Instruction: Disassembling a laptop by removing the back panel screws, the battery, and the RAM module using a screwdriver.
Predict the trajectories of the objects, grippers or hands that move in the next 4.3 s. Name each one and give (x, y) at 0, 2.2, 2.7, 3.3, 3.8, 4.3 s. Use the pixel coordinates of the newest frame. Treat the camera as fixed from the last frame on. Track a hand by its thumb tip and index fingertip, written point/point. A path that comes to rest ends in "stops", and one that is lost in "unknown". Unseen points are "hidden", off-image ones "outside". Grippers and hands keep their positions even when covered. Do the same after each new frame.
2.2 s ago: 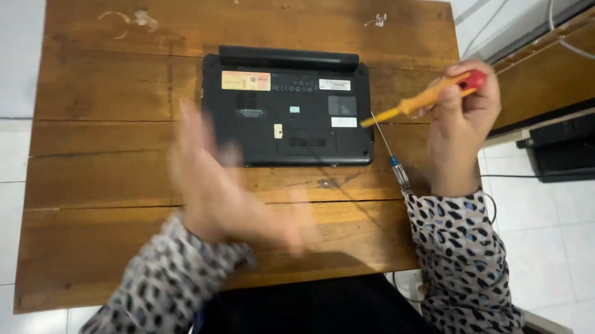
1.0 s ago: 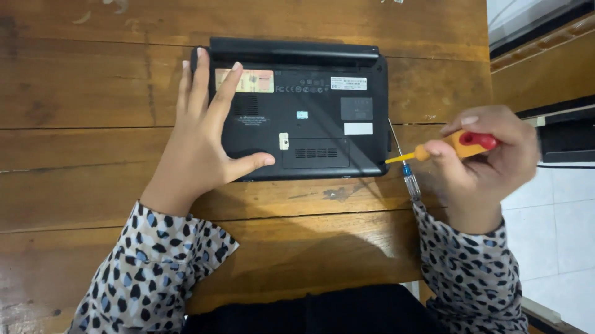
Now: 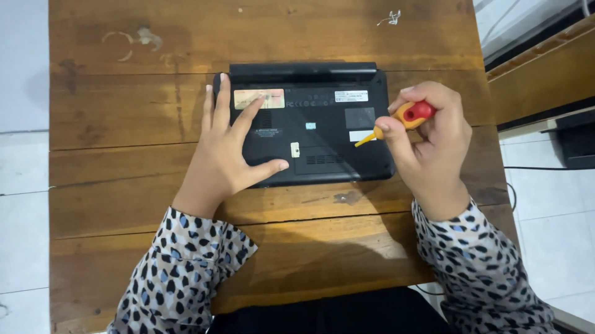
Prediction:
orange screwdriver with red cap: (398, 122) (399, 142) (404, 135) (396, 134) (391, 134) (392, 119)
left hand: (284, 165)/(264, 98) (447, 128)/(447, 124) (455, 60)/(454, 66) outside (404, 284)/(407, 275) (400, 279)/(404, 271)
right hand: (380, 118)/(407, 96) (410, 132)/(405, 121) (416, 123)/(409, 114) (389, 129)/(399, 104) (401, 131)/(393, 110) (412, 115)/(399, 93)

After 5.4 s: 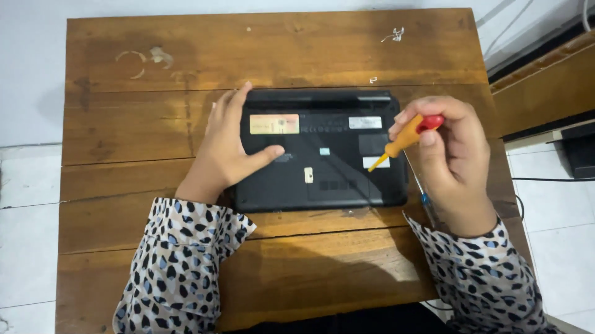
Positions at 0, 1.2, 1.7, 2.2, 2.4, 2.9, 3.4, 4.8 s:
orange screwdriver with red cap: (405, 138) (419, 158) (425, 148) (418, 151) (411, 144) (422, 143) (420, 136) (411, 142)
left hand: (281, 148)/(250, 84) (277, 129)/(256, 86) stops
right hand: (427, 131)/(420, 110) (425, 158)/(435, 145) (437, 142)/(445, 128) (436, 143)/(436, 136) (415, 142)/(423, 115) (438, 140)/(446, 108) (435, 130)/(440, 106) (421, 144)/(435, 118)

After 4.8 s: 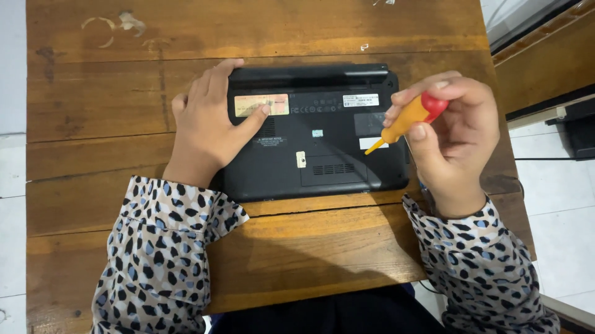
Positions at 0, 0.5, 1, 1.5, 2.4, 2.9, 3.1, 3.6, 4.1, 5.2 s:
orange screwdriver with red cap: (406, 120) (420, 127) (409, 111) (408, 113) (342, 125) (313, 140) (316, 143) (325, 130) (348, 129) (329, 146)
right hand: (416, 121)/(432, 94) (446, 126)/(453, 114) (425, 112)/(431, 71) (394, 112)/(424, 76) (327, 132)/(362, 94) (301, 154)/(307, 116) (310, 151)/(304, 128) (315, 137)/(323, 81) (356, 123)/(365, 107) (352, 149)/(340, 130)

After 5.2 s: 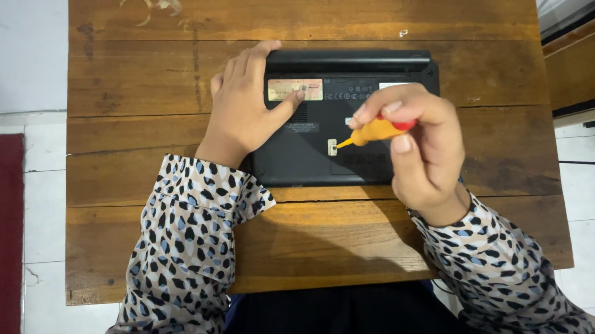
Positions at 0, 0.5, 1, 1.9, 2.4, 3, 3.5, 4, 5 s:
orange screwdriver with red cap: (375, 131) (384, 119) (379, 117) (377, 138) (371, 117) (362, 119) (365, 128) (391, 117) (367, 118)
right hand: (401, 135)/(389, 115) (408, 120)/(405, 95) (397, 126)/(394, 91) (399, 155)/(406, 136) (390, 118)/(382, 92) (376, 127)/(377, 87) (352, 141)/(376, 106) (372, 115)/(421, 53) (357, 130)/(378, 70)

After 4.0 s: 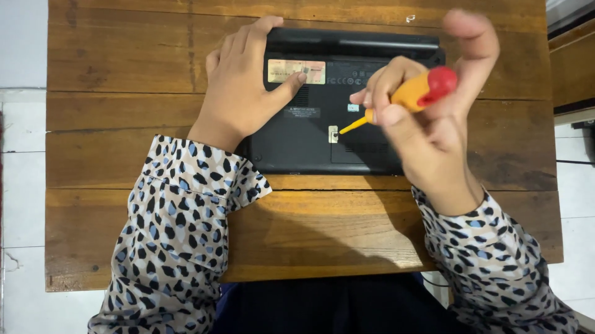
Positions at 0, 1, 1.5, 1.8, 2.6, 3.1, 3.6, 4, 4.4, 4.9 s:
orange screwdriver with red cap: (402, 98) (374, 100) (382, 98) (378, 92) (380, 110) (367, 104) (384, 117) (383, 86) (550, 89) (492, 138)
right hand: (380, 97)/(439, 29) (363, 113)/(389, 48) (355, 108)/(367, 76) (357, 111)/(394, 25) (350, 121)/(356, 67) (362, 120)/(360, 67) (350, 126)/(364, 103) (375, 102)/(369, 69) (533, 89)/(590, 65) (452, 204)/(465, 186)

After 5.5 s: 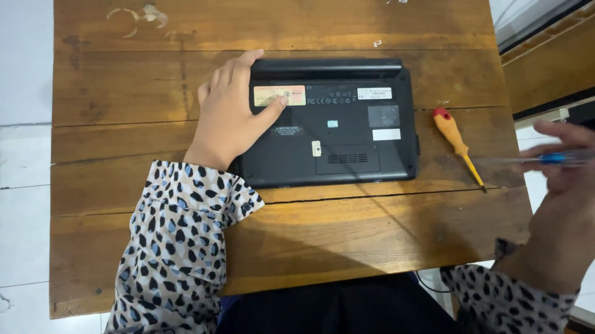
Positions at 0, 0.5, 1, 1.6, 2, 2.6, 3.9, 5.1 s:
screwdriver with clear and blue handle: (539, 160) (489, 111) (482, 117) (467, 128) (475, 129) (528, 111) (450, 101) (450, 101)
small black laptop: (325, 125) (325, 125) (325, 125) (325, 125) (325, 125) (325, 125) (325, 125) (327, 141)
black vented RAM cover: (348, 159) (348, 159) (348, 159) (348, 159) (364, 158) (335, 130) (185, 134) (185, 134)
left hand: (281, 98)/(262, 55) (282, 97)/(264, 55) (283, 98)/(265, 55) (324, 124)/(314, 91) (362, 160)/(361, 139) (325, 135)/(333, 123) (297, 85)/(290, 63) (325, 90)/(308, 71)
right hand: (583, 161)/(548, 139) (496, 90)/(549, 64) (471, 109)/(533, 81) (487, 114)/(510, 102) (494, 117)/(522, 108) (565, 111)/(579, 110) (414, 94)/(401, 83) (413, 105)/(394, 99)

